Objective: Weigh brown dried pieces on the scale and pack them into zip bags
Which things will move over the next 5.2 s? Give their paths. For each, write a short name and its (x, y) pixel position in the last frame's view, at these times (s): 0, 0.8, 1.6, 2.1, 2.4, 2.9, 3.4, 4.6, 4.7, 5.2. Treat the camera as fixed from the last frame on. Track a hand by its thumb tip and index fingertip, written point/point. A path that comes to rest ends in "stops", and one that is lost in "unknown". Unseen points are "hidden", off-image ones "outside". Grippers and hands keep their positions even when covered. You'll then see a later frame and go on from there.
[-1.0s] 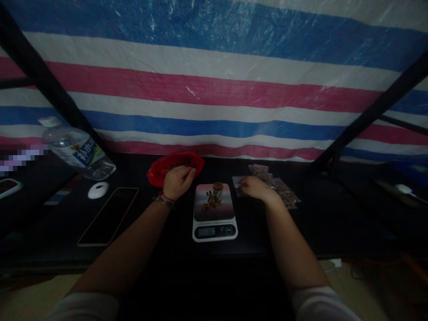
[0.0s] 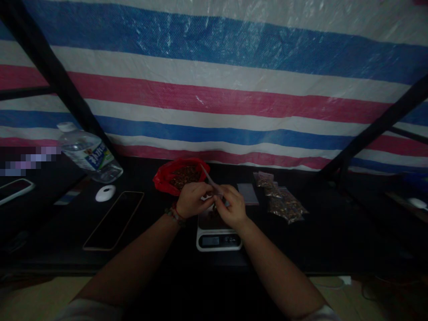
clear zip bag: (210, 179) (201, 180) (198, 180) (199, 179) (200, 179) (205, 186) (206, 187) (204, 186) (205, 186) (210, 194)
left hand: (216, 197)/(213, 193) (213, 197)/(215, 196) (213, 197)/(213, 196) (212, 195)/(214, 196) (211, 194)/(214, 196) (213, 196)/(211, 199) (213, 196)/(210, 202) (210, 193)/(209, 176) (211, 194)/(210, 177) (217, 202)/(215, 184)
right hand: (217, 198)/(211, 187) (216, 195)/(214, 192) (216, 196)/(210, 191) (215, 197)/(209, 189) (217, 195)/(210, 188) (217, 196)/(211, 192) (219, 197)/(211, 195) (224, 202)/(222, 190) (224, 202)/(221, 192) (221, 197)/(222, 182)

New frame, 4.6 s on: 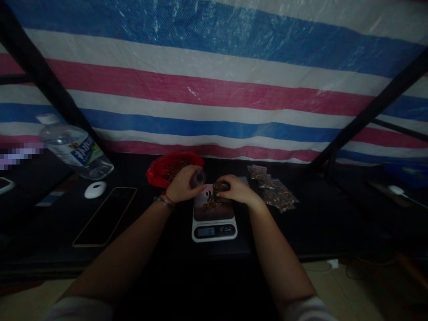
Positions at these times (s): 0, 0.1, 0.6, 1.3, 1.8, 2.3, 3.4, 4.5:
clear zip bag: (198, 178) (199, 178) (205, 186) (205, 185) (200, 179) (197, 175) (196, 175) (202, 188)
small clear plastic cup: (220, 187) (220, 186) (219, 179) (212, 178) (224, 176) (231, 176) stops
small heap of brown dried pieces: (212, 202) (212, 202) (212, 202) (212, 202) (212, 202) (212, 202) (214, 195) (212, 188)
left hand: (204, 185)/(203, 169) (205, 186)/(204, 170) (211, 194)/(209, 176) (212, 192)/(211, 178) (207, 184)/(206, 174) (204, 179)/(202, 168) (202, 179)/(202, 169) (209, 196)/(211, 184)
right hand: (219, 194)/(216, 182) (219, 194)/(216, 184) (216, 189)/(216, 174) (215, 185)/(214, 165) (224, 182)/(221, 170) (231, 180)/(229, 168) (210, 208)/(206, 191) (209, 186)/(205, 186)

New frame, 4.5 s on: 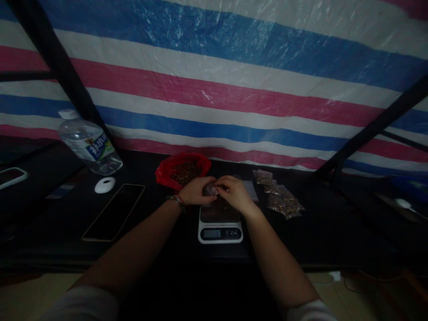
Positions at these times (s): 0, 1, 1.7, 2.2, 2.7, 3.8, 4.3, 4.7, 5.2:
left hand: (216, 198)/(218, 186) (215, 195)/(218, 187) (213, 190)/(215, 180) (217, 196)/(219, 185) (215, 193)/(217, 185) (212, 188)/(213, 178) (214, 195)/(217, 188) (214, 190)/(216, 179) (214, 189)/(215, 179)
right hand: (217, 188)/(213, 188) (211, 187)/(206, 188) (224, 202)/(219, 200) (220, 191)/(217, 190) (220, 187)/(212, 186) (217, 195)/(211, 195) (210, 189)/(208, 189) (220, 193)/(213, 190) (218, 202)/(214, 205)

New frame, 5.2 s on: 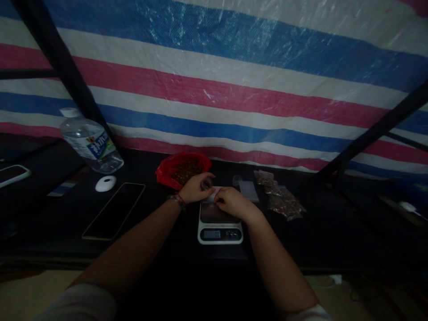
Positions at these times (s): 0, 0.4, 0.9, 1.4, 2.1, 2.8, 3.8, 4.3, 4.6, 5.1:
clear zip bag: (207, 185) (210, 188) (209, 180) (218, 181) (221, 186) (218, 189) (218, 187) (256, 169) (279, 190) (279, 189)
left hand: (214, 189)/(216, 179) (216, 194)/(220, 183) (218, 192)/(213, 166) (220, 193)/(221, 184) (214, 181)/(214, 180) (216, 182)/(215, 182) (213, 180)/(213, 182) (196, 166)/(200, 167) (188, 165)/(188, 167) (200, 177)/(197, 169)
right hand: (219, 202)/(214, 206) (215, 186)/(210, 186) (216, 183)/(212, 183) (226, 181)/(224, 172) (226, 178)/(226, 178) (222, 182)/(222, 182) (225, 180)/(224, 182) (257, 165)/(252, 166) (284, 175)/(285, 175) (237, 178)/(239, 169)

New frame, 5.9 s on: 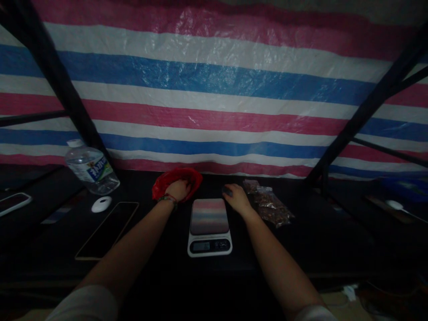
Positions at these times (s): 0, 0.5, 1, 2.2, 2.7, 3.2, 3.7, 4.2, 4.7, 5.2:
small clear plastic cup: (227, 191) (221, 190) (197, 194) (202, 200) (201, 200) (200, 201) (201, 198) (202, 199) (193, 188) (182, 179)
right hand: (225, 194)/(224, 187) (221, 195)/(219, 185) (194, 199)/(195, 189) (194, 205)/(199, 195) (196, 205)/(196, 196) (195, 205)/(196, 197) (196, 204)/(197, 194) (198, 203)/(197, 192) (190, 195)/(188, 187) (179, 186)/(180, 182)

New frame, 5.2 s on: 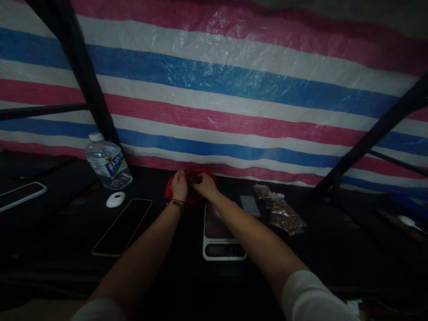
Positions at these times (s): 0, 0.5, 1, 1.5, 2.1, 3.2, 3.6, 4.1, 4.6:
small clear plastic cup: (196, 179) (199, 180) (230, 183) (231, 196) (229, 203) (225, 205) stops
left hand: (183, 171)/(188, 173) (189, 174)/(193, 173) (228, 215)/(230, 216) (227, 205)/(230, 204) (221, 203)/(226, 199) (195, 192)/(195, 191) (194, 193)/(192, 194) (196, 187)/(196, 188) (224, 222)/(227, 225)
right hand: (193, 186)/(193, 182) (198, 187)/(198, 181) (227, 188)/(229, 179) (229, 203)/(227, 193) (228, 209)/(224, 201) (238, 195)/(235, 194) stops

